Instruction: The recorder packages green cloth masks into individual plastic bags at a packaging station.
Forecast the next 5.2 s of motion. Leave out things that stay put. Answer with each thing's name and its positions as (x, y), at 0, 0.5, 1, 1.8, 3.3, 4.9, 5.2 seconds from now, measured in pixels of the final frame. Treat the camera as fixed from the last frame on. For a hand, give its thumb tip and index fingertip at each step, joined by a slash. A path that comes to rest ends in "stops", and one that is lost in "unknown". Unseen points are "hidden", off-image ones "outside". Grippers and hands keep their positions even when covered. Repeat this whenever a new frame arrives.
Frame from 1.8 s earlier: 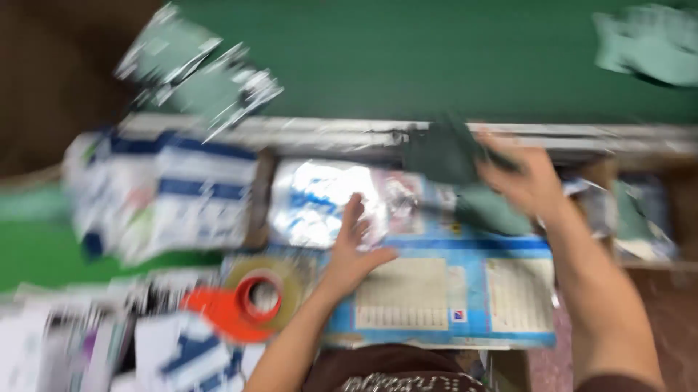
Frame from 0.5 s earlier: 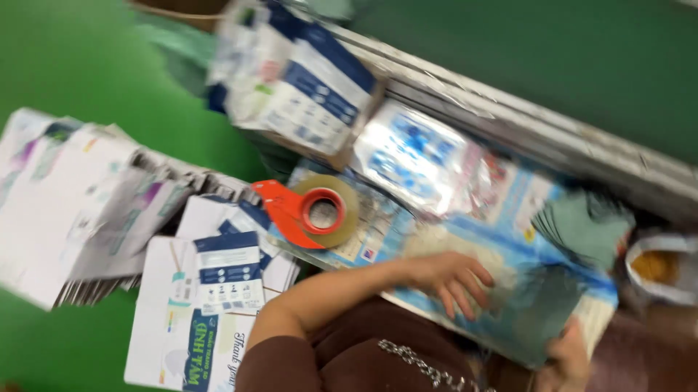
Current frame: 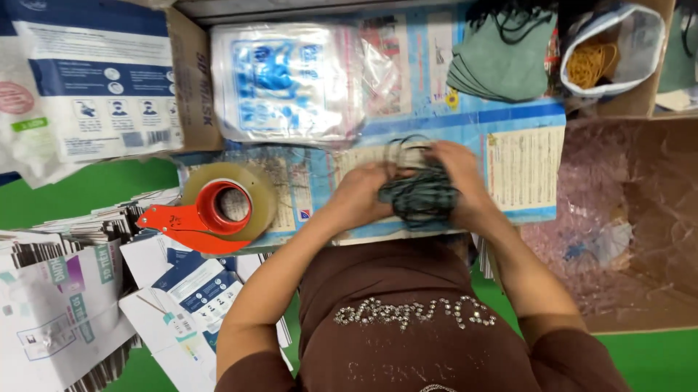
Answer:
stack of green cloth masks: (420, 194) (430, 226) (386, 64) (415, 132) (408, 220) (421, 244) (432, 249)
clear plastic bag: hidden hidden hidden (358, 142) (409, 207) (422, 239) (430, 246)
left hand: (399, 205)/(408, 173) (409, 218)/(428, 205) (316, 84)/(304, 70) (347, 165)/(331, 139) (400, 187)/(399, 151) (396, 191)/(420, 179) (371, 210)/(384, 217)
right hand: (426, 200)/(433, 156) (425, 194)/(415, 161) (360, 98)/(363, 69) (384, 160)/(384, 138) (430, 164)/(433, 151) (480, 202)/(477, 192) (499, 216)/(487, 208)

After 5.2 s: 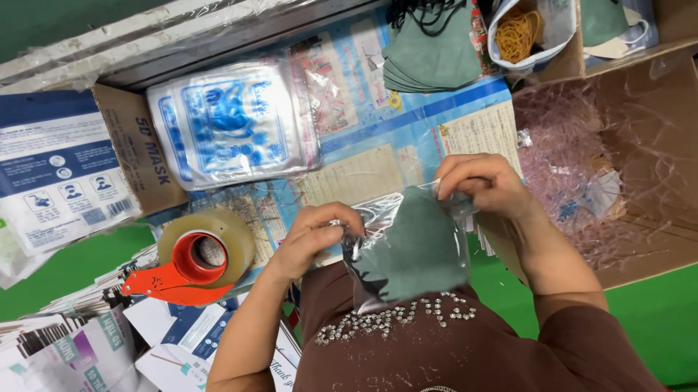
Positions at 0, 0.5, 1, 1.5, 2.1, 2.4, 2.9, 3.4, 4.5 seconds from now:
stack of green cloth masks: (412, 248) (208, 102) outside outside hidden hidden hidden hidden hidden
clear plastic bag: (409, 246) (204, 97) outside outside hidden hidden hidden hidden hidden
stack of green cloth masks: hidden hidden hidden (362, 125) (444, 222) (383, 202) (397, 230) (333, 103) (319, 136)
left hand: (340, 227)/(354, 231) (198, 161)/(181, 159) (265, 182)/(263, 164) (354, 150)/(345, 128) (299, 225)/(359, 191) (370, 223)/(376, 186) (374, 226)/(390, 203) (259, 136)/(248, 125) (267, 188)/(262, 179)
right hand: (462, 202)/(448, 198) (427, 55)/(432, 21) unknown

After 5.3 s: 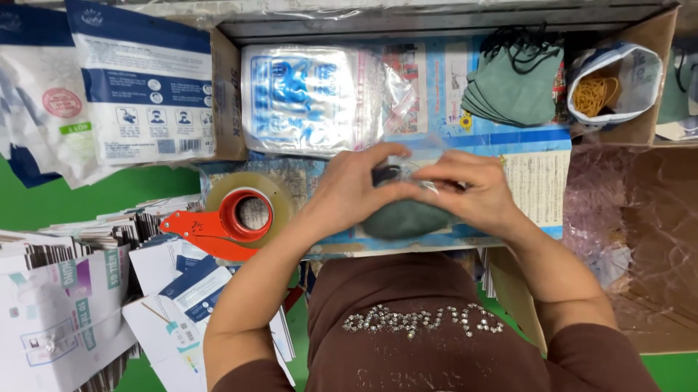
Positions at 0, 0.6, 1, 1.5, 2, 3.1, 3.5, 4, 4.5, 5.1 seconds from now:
stack of green cloth masks: (406, 209) (420, 199) (432, 224) (435, 217) (460, 244) outside outside outside hidden hidden
clear plastic bag: (406, 196) (421, 185) (427, 210) (431, 206) (460, 229) outside outside outside hidden hidden
left hand: (414, 195)/(405, 159) (403, 191)/(386, 181) (424, 206)/(419, 145) (416, 191)/(424, 169) (434, 204)/(451, 190) (265, 108)/(226, 88) (439, 208)/(445, 201) (444, 211)/(449, 207) (457, 205)/(463, 199) (454, 200)/(458, 194)
right hand: (425, 190)/(423, 174) (513, 137)/(543, 119) (432, 156)/(435, 132) (669, 226)/(661, 235) (499, 225)/(494, 197) (488, 185)/(488, 172) (490, 28)/outside outside outside outside

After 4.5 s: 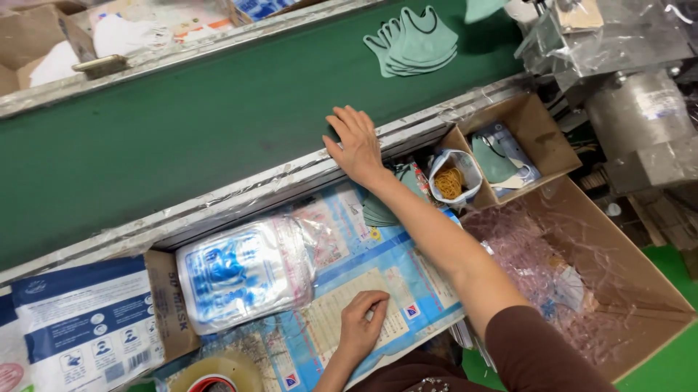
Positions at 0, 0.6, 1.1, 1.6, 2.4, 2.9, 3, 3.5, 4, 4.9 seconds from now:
stack of green cloth masks: (414, 46) (374, 52) (336, 294) (364, 340) (363, 344) (348, 321) (327, 242) (278, 256) (318, 291) (320, 314)
clear plastic bag: hidden hidden hidden hidden hidden hidden hidden hidden (267, 315) (328, 305)
left hand: (383, 304)/(385, 297) (380, 302)/(379, 295) (334, 313)/(326, 304) (297, 359)/(327, 326) (351, 349)/(357, 318) (313, 331)/(315, 321) (243, 309)/(241, 297) (232, 280)/(230, 279) (285, 327)/(270, 316) (327, 318)/(319, 300)
right hand: (326, 140)/(329, 117) (366, 77)/(360, 52) (370, 315)/(354, 263) (370, 344)/(359, 304) (363, 330)/(344, 300) (360, 318)/(337, 297) (334, 273)/(325, 270) (287, 282)/(286, 262) (322, 319)/(314, 301) (340, 317)/(327, 302)

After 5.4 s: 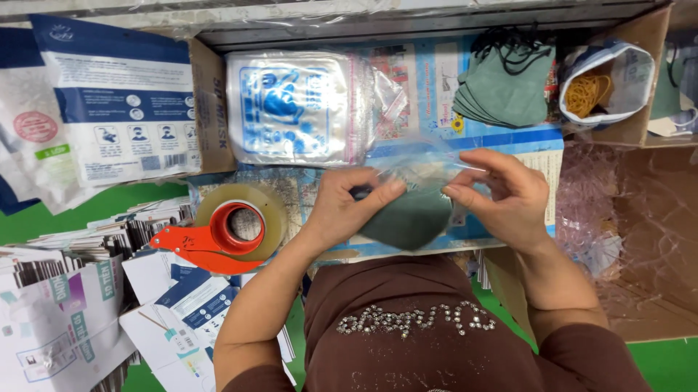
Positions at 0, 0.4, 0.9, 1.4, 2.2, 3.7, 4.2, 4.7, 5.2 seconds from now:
stack of green cloth masks: (406, 212) (414, 227) (423, 237) (426, 220) (428, 273) hidden outside hidden hidden
clear plastic bag: (409, 196) (414, 213) (421, 223) (425, 208) (427, 268) hidden outside hidden hidden
left hand: (400, 193)/(391, 194) (401, 213)/(399, 182) (410, 219)/(403, 159) (419, 191)/(432, 176) (382, 233)/(392, 240) (55, 136)/(29, 126) (37, 117)/(15, 102) (226, 213)/(195, 142) (403, 204)/(405, 193)
right hand: (451, 190)/(465, 150) (444, 189)/(447, 180) (426, 168)/(428, 152) (540, 247)/(540, 240) (488, 239)/(484, 239) (596, 297)/(610, 290) (614, 284)/(633, 273) (651, 261)/(695, 231) outside

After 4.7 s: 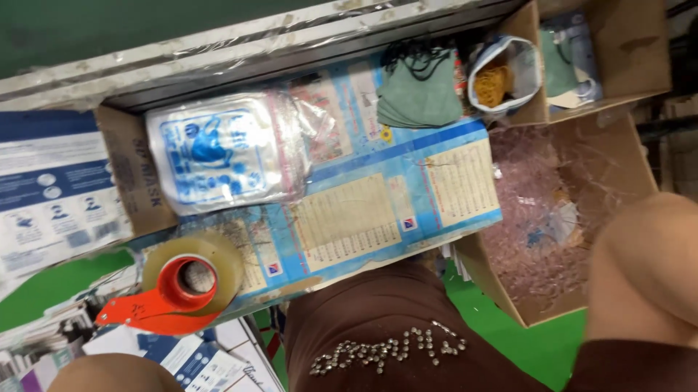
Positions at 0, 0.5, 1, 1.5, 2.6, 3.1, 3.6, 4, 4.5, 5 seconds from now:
stack of green cloth masks: hidden hidden outside (348, 198) (356, 251) (360, 245) (370, 267) (359, 199) (300, 149) (345, 207)
left hand: (99, 331)/(56, 284) (359, 235)/(358, 224) (358, 233)/(358, 228) (339, 213)/(325, 188) (347, 239)/(329, 209) (352, 261)/(349, 242) (361, 271)/(372, 236) (306, 229)/(303, 211) (233, 168)/(227, 164) (286, 261)/(259, 240)
right hand: (561, 239)/(581, 207) (327, 55)/outside outside (375, 221)/(372, 183) (371, 240)/(355, 212) (368, 247)/(357, 219) (370, 247)/(354, 211) (345, 208)/(340, 196) (291, 177)/(291, 154) (326, 229)/(323, 203)

